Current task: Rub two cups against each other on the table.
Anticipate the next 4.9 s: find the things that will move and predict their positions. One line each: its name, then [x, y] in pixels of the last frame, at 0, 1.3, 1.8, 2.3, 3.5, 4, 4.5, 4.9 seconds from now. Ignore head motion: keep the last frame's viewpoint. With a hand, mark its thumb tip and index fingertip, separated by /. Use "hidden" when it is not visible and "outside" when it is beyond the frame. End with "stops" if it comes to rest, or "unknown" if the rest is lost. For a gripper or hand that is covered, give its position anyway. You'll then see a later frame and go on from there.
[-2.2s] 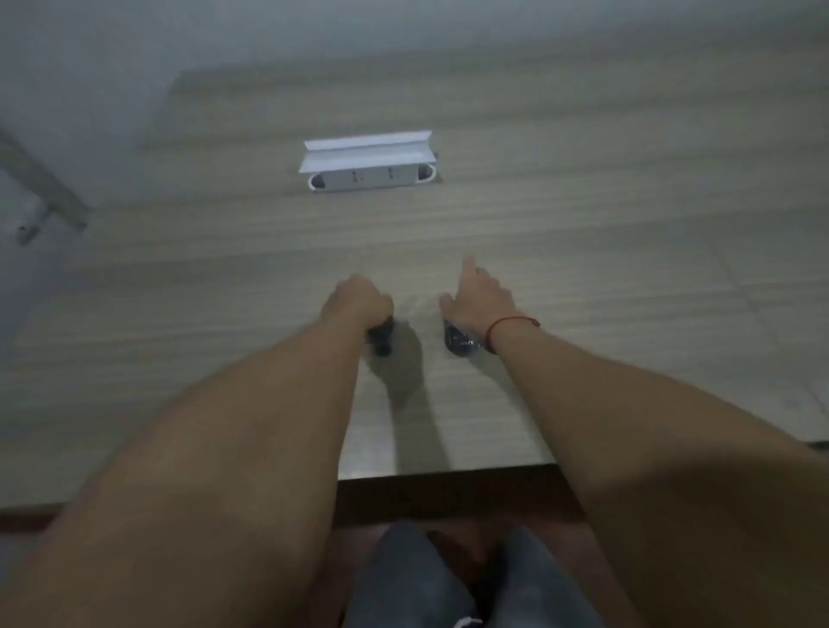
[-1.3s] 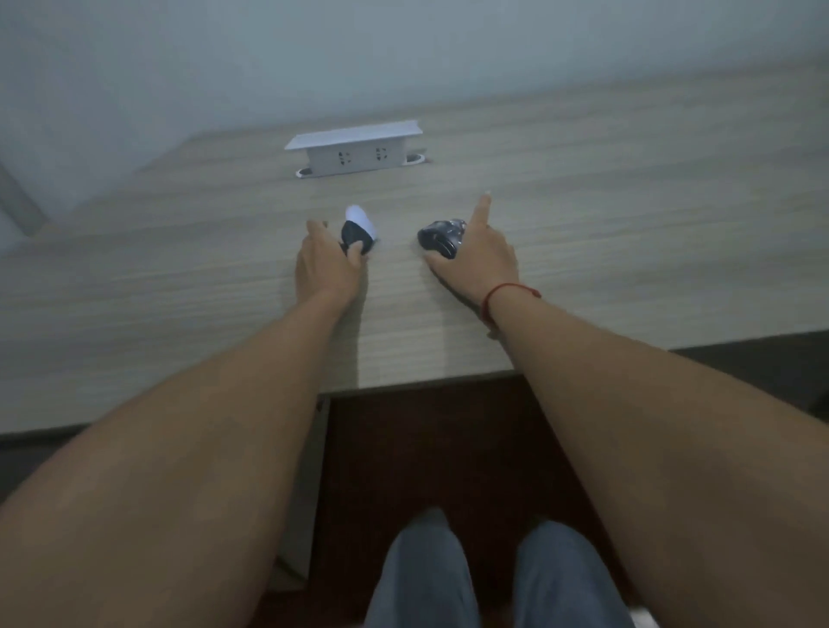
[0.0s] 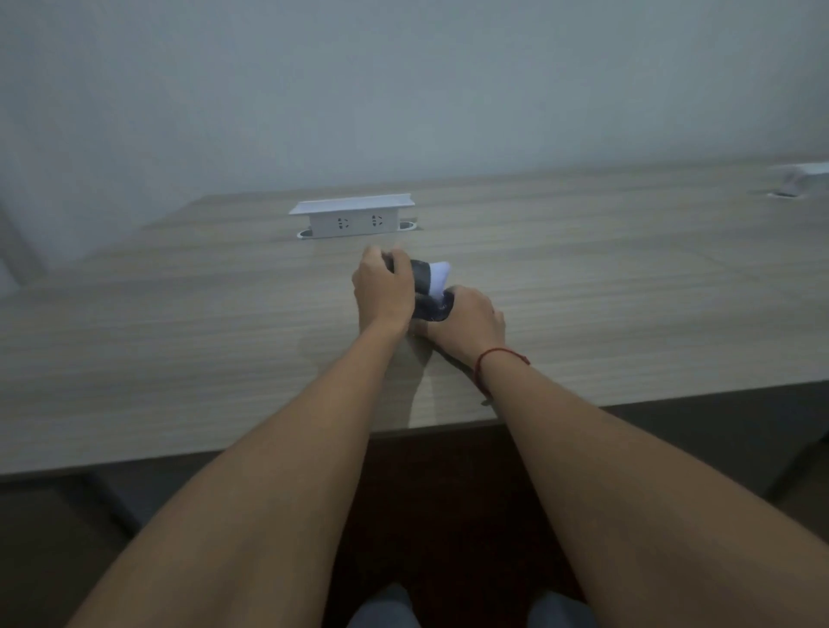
black cleaning brush with white bristles: [418, 274] [371, 289] [392, 286] [376, 288] [378, 286] [380, 291] [382, 291] [387, 288]
left hand: [393, 245]/[393, 267] [345, 260]/[346, 282] [383, 262]/[368, 278] [356, 264]/[351, 279] [355, 260]/[350, 283] [358, 262]/[353, 283] [366, 265]/[356, 282] [358, 264]/[358, 280]
right hand: [401, 321]/[431, 314] [418, 313]/[438, 290] [407, 320]/[431, 293] [411, 322]/[435, 291] [420, 290]/[446, 286] [411, 295]/[443, 293] [417, 300]/[445, 284] [423, 299]/[446, 282]

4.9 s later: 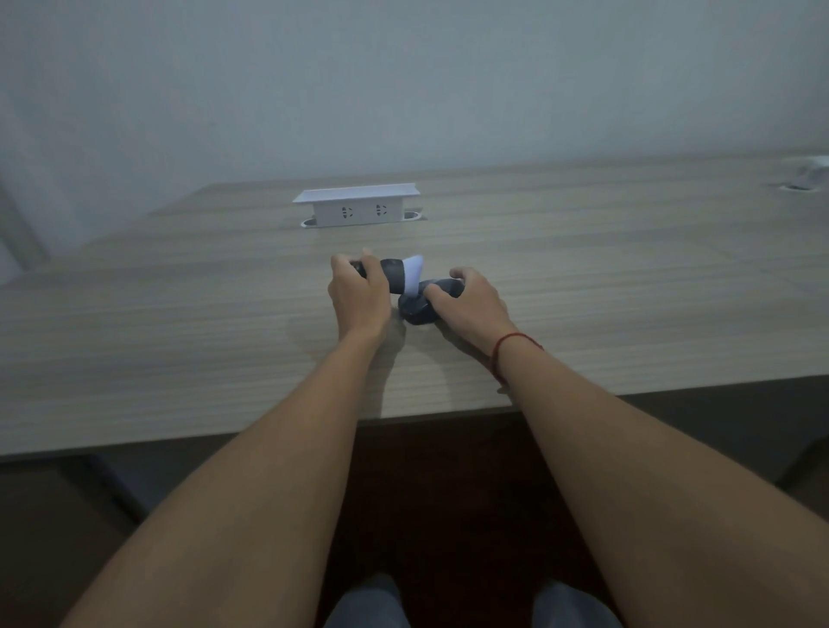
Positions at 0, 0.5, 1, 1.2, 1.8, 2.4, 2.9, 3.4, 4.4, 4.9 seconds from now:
black cleaning brush with white bristles: [391, 274] [391, 296] [386, 271] [390, 283] [407, 285] [386, 268] [390, 286] [390, 273] [387, 276] [416, 285]
left hand: [362, 250]/[362, 267] [365, 266]/[358, 280] [361, 242]/[357, 264] [369, 262]/[360, 269] [383, 257]/[377, 259] [367, 247]/[357, 256] [377, 253]/[366, 263] [373, 242]/[363, 260] [394, 262]/[369, 261] [422, 259]/[398, 268]
right hand: [427, 287]/[451, 271] [431, 286]/[452, 271] [425, 288]/[448, 263] [424, 292]/[455, 263] [434, 288]/[444, 267] [399, 311]/[434, 275] [397, 326]/[433, 273] [405, 318]/[447, 269] [423, 313]/[461, 258] [424, 312]/[461, 255]

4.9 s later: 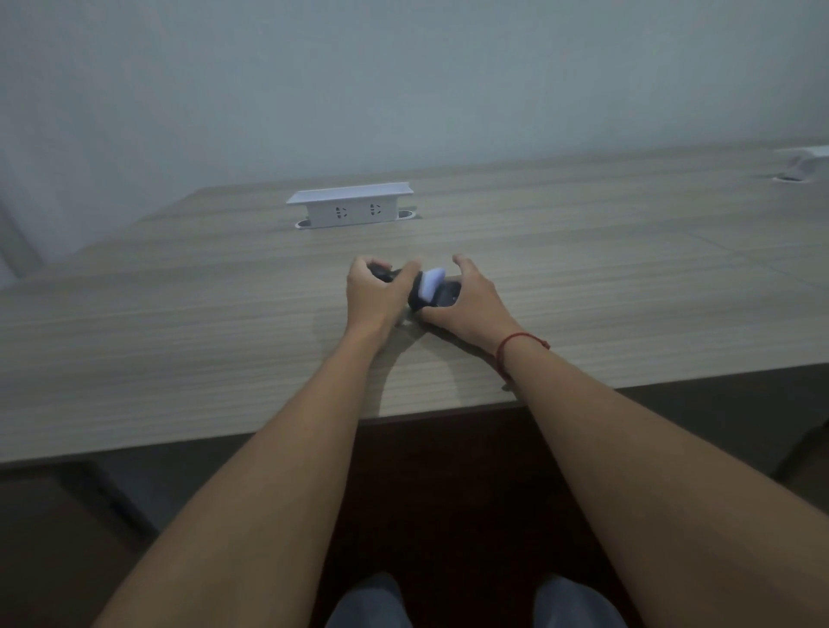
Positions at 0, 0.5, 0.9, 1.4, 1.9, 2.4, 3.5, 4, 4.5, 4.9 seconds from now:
black cleaning brush with white bristles: [411, 284] [375, 279] [398, 274] [389, 287] [412, 296] [415, 303] [407, 290] [403, 296] [388, 285] [388, 280]
left hand: [415, 258]/[392, 267] [381, 266]/[354, 264] [403, 261]/[378, 260] [395, 272]/[371, 272] [414, 271]/[397, 277] [422, 276]/[404, 277] [390, 265]/[385, 271] [385, 267]/[375, 273] [365, 264]/[359, 269] [364, 261]/[355, 263]
right hand: [418, 311]/[455, 253] [416, 313]/[455, 255] [418, 314]/[457, 254] [427, 293]/[454, 258] [447, 277]/[442, 277] [449, 274]/[447, 281] [450, 275]/[445, 281] [443, 276]/[440, 273] [435, 289]/[446, 262] [438, 282]/[443, 270]

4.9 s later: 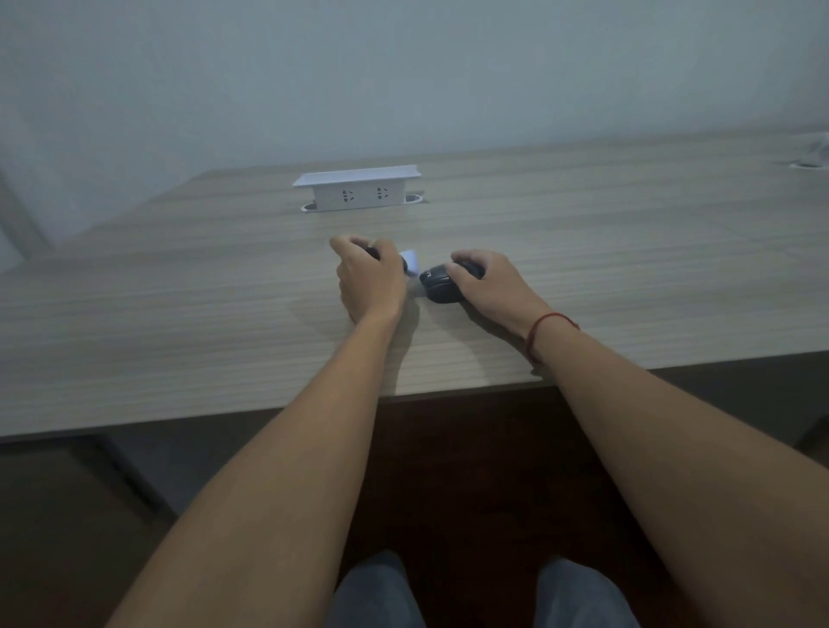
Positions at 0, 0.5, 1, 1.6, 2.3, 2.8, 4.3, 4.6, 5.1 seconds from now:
black cleaning brush with white bristles: [396, 262] [416, 288] [417, 259] [422, 260] [391, 263] [391, 259] [415, 268] [424, 259] [418, 259]
left hand: [373, 241]/[364, 244] [393, 253]/[380, 253] [395, 241]/[389, 243] [405, 239]/[398, 242] [363, 247]/[355, 253] [366, 246]/[360, 252] [397, 248]/[391, 253] [408, 240]/[400, 247] [401, 239]/[395, 240]
right hand: [447, 265]/[452, 253] [452, 262]/[451, 256] [450, 262]/[439, 269] [426, 291]/[455, 260] [439, 287]/[452, 251] [451, 273]/[470, 242] [427, 300]/[449, 263] [425, 298]/[452, 260] [426, 296]/[462, 253]

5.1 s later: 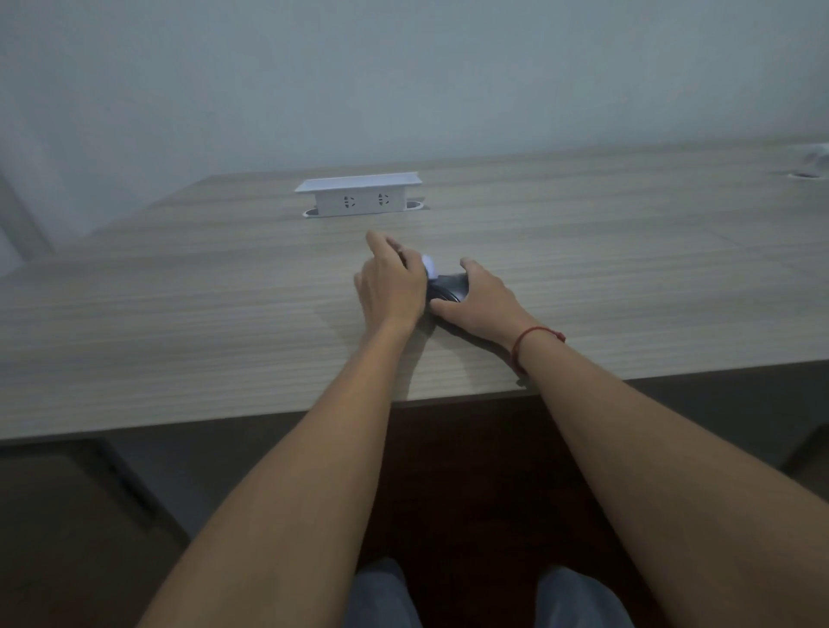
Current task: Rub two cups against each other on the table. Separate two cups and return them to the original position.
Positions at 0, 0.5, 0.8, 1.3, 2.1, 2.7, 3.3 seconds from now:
black cleaning brush with white bristles: [418, 265] [417, 274] [411, 274] [408, 274] [396, 280] [386, 280] [385, 275]
dark gray computer mouse: [448, 289] [447, 289] [452, 288] [444, 294] [445, 293] [453, 278] [463, 274]
left hand: [402, 245]/[395, 246] [401, 255]/[392, 257] [399, 255]/[392, 259] [395, 254]/[386, 256] [386, 270]/[375, 272] [394, 283]/[372, 291] [412, 268]/[367, 276]
right hand: [426, 302]/[462, 260] [426, 303]/[461, 258] [431, 301]/[466, 261] [449, 274]/[446, 285] [451, 271]/[441, 283] [440, 284]/[454, 281] [453, 261]/[495, 242]

